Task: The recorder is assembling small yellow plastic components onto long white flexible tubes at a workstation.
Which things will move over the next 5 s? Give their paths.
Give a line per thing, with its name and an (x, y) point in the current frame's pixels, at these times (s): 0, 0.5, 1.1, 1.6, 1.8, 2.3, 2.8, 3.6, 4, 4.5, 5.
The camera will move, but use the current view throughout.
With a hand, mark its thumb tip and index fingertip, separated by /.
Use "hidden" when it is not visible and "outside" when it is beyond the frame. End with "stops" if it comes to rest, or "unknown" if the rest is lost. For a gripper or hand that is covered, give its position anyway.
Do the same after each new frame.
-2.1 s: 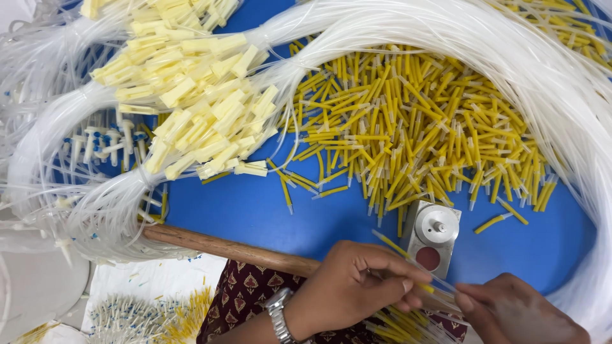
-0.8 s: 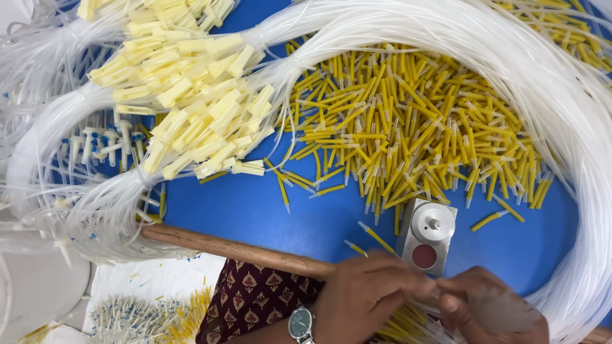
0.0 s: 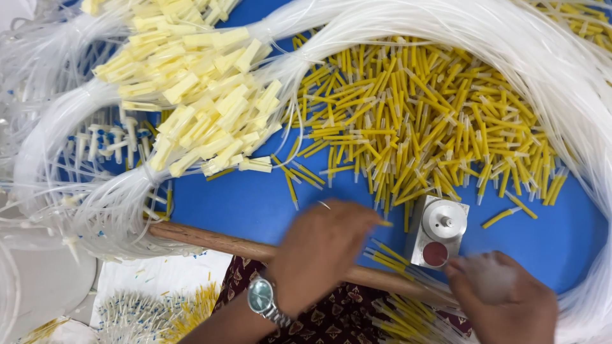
bundle of long white tubes: (535, 69) (529, 78) (535, 74) (534, 69) (542, 73) (535, 73) (532, 71) (543, 74) (543, 72) (551, 73) (547, 68)
yellow connector with clear tip: (382, 223) (441, 300) (438, 288) (435, 285) hidden hidden hidden hidden hidden hidden hidden
yellow connector with clear tip: (310, 174) (310, 174) (310, 174) (310, 174) (310, 174) (352, 200) (439, 302) (455, 306) (456, 303) hidden hidden
yellow connector with clear tip: (306, 180) (306, 180) (306, 180) (306, 180) (306, 180) (306, 180) (306, 180) (306, 180) (306, 180) (306, 180) (338, 206)
left hand: (369, 232)/(373, 226) (429, 298)/(443, 294) (432, 288)/(444, 282) (424, 279)/(436, 271) (398, 293)/(403, 283) (326, 207)/(337, 198) (428, 298)/(442, 294) (443, 301)/(453, 300) (444, 300)/(454, 296) (404, 273)/(414, 266) (323, 210)/(330, 199)
right hand: (456, 275)/(460, 266) (456, 303)/(454, 296) (456, 294)/(459, 295) (453, 292)/(449, 283) (482, 291)/(489, 282) (454, 273)/(467, 266) (470, 318)/(462, 302) (468, 317)/(442, 308) (465, 305)/(459, 296) (488, 287)/(483, 289) (462, 278)/(471, 271)

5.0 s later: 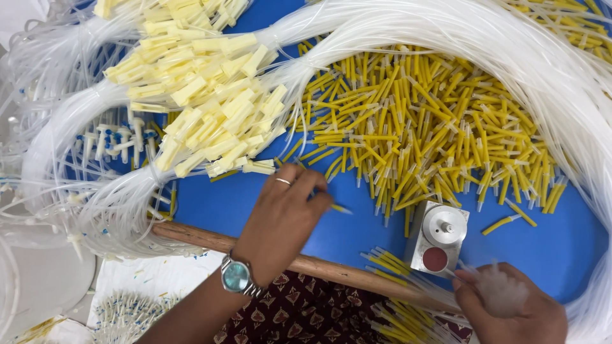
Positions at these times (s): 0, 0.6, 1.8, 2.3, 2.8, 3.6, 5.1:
yellow connector with clear tip: (337, 207) (429, 291) hidden hidden hidden hidden hidden
left hand: (322, 212)/(329, 202) (419, 290)/(430, 282) (397, 277)/(401, 270) (462, 324)/(464, 320) (390, 270)/(391, 261) (330, 256)/(337, 249) (319, 274)/(341, 252)
right hand: (459, 281)/(468, 274) (467, 302)/(470, 298) (492, 305)/(477, 289) (459, 327)/(447, 280) (461, 297)/(470, 288) (445, 282)/(458, 272) (466, 294)/(476, 292)

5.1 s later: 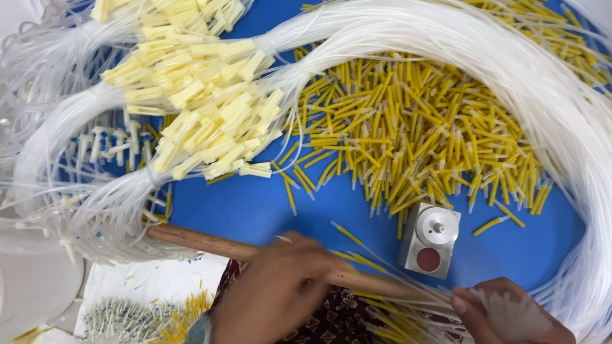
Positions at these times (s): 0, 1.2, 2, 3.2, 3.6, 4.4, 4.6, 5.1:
yellow connector with clear tip: (305, 178) (305, 178) (305, 178) (437, 305) (439, 298) hidden hidden hidden
yellow connector with clear tip: (290, 196) (290, 196) (290, 196) (290, 196) (290, 196) (290, 196) (280, 236) (348, 277)
left hand: (317, 276)/(338, 253) (425, 317)/(433, 309) (311, 201)/(282, 200) (424, 302)/(435, 298) (427, 296)/(435, 290) (368, 310)/(369, 299) (270, 261)/(291, 232) (346, 290)/(348, 276)
right hand: (459, 294)/(469, 292) (446, 325)/(428, 310) (461, 282)/(476, 283) (457, 318)/(445, 301) (447, 307)/(440, 304) (469, 280)/(467, 276) (452, 279)/(461, 287) (465, 285)/(462, 270)

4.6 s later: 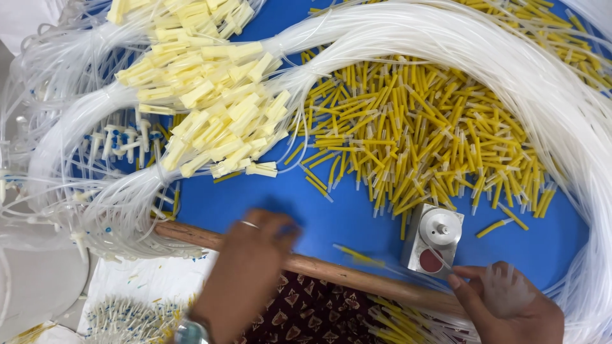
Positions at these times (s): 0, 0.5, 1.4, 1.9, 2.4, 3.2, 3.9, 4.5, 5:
bundle of long white tubes: (534, 86) (532, 83) (534, 88) (537, 89) (541, 86) (537, 88) (539, 91) (548, 88) (539, 89)
yellow connector with clear tip: (285, 235) (351, 274) (433, 318) (428, 306) hidden hidden hidden hidden hidden
yellow connector with clear tip: (319, 188) (319, 188) (319, 188) (319, 188) (328, 191) (428, 292) (442, 298) hidden hidden
left hand: (274, 260)/(295, 232) (348, 290)/(350, 276) (424, 327)/(436, 320) (418, 313)/(419, 305) (317, 197)/(326, 190) (417, 292)/(422, 286) (433, 304)/(440, 298) (400, 256)/(402, 251) (394, 228)/(388, 229)
right hand: (454, 284)/(462, 292) (466, 290)/(463, 275) (446, 335)/(426, 313) (448, 322)/(442, 314) (464, 293)/(469, 286) (456, 308)/(460, 308) (452, 314)/(442, 316) (463, 295)/(468, 281) (448, 291)/(465, 283)

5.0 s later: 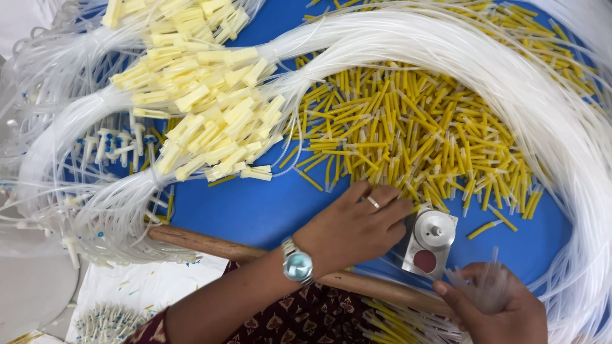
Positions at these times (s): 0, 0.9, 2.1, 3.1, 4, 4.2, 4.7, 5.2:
yellow connector with clear tip: (411, 208) (423, 282) hidden hidden hidden hidden hidden hidden
yellow connector with clear tip: (309, 180) (309, 180) (309, 180) (439, 297) (444, 303) (439, 301) hidden hidden
left hand: (387, 227)/(381, 227) (415, 283)/(421, 276) (333, 250)/(346, 239) (422, 297)/(435, 288) (442, 305)/(446, 296) (425, 297)/(438, 293) (394, 274)/(393, 270) (374, 227)/(367, 222)
right hand: (440, 287)/(457, 279) (453, 301)/(462, 309) (453, 292)/(452, 294) (460, 309)/(462, 303) (449, 302)/(446, 303) (452, 300)/(459, 296) (464, 290)/(459, 286) (445, 289)/(455, 284)

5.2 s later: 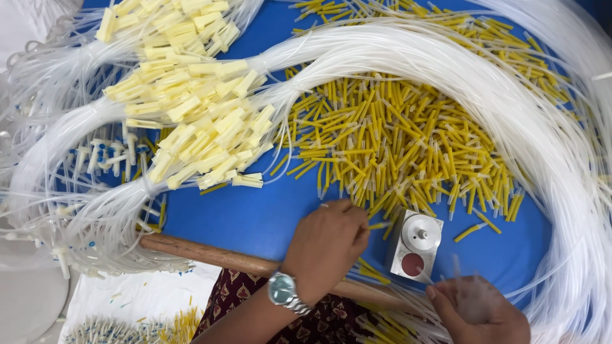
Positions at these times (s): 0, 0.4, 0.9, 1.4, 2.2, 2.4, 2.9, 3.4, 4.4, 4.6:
yellow connector with clear tip: (377, 226) (402, 277) (430, 302) (436, 300) hidden hidden hidden hidden hidden hidden
yellow connector with clear tip: hidden (393, 227) (393, 227) (393, 227) (393, 227) (384, 235) (421, 299) stops
left hand: (364, 232)/(357, 228) (403, 280)/(406, 275) (417, 299)/(430, 296) (427, 302)/(436, 294) (383, 235)/(374, 233) (383, 250)/(385, 235) (409, 299)/(419, 293) (413, 298)/(424, 295) (419, 298)/(427, 293) (415, 302)/(423, 296)
right hand: (435, 294)/(445, 289) (441, 298)/(445, 287) (448, 314)/(445, 308) (449, 308)/(447, 314) (437, 292)/(450, 289) (437, 291)/(442, 287) (456, 302)/(454, 298) (443, 304)/(448, 303) (441, 311)/(433, 310) (439, 303)/(438, 299)

